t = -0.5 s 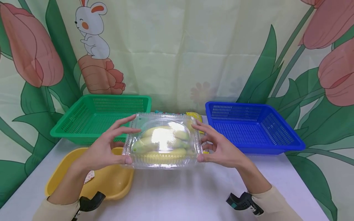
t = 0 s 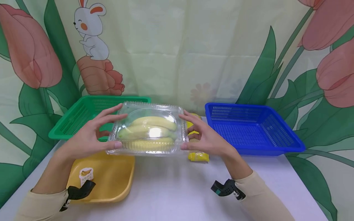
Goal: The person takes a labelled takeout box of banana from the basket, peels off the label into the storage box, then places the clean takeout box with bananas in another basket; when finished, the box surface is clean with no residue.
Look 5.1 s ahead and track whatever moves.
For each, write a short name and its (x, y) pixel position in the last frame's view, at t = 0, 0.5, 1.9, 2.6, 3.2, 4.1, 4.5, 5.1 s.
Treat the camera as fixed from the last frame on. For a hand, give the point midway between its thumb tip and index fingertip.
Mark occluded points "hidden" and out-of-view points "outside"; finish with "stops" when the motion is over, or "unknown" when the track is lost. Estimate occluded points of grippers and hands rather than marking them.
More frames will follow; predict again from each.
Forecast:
clear plastic takeout box of bananas: (148, 129) (140, 120) (114, 109) (115, 116) (115, 120) stops
left hand: (125, 130) (120, 120) (96, 109) (97, 113) (97, 119) (98, 123) (99, 125) (100, 126)
right hand: (181, 131) (170, 122) (140, 110) (138, 114) (136, 117) (134, 121) stops

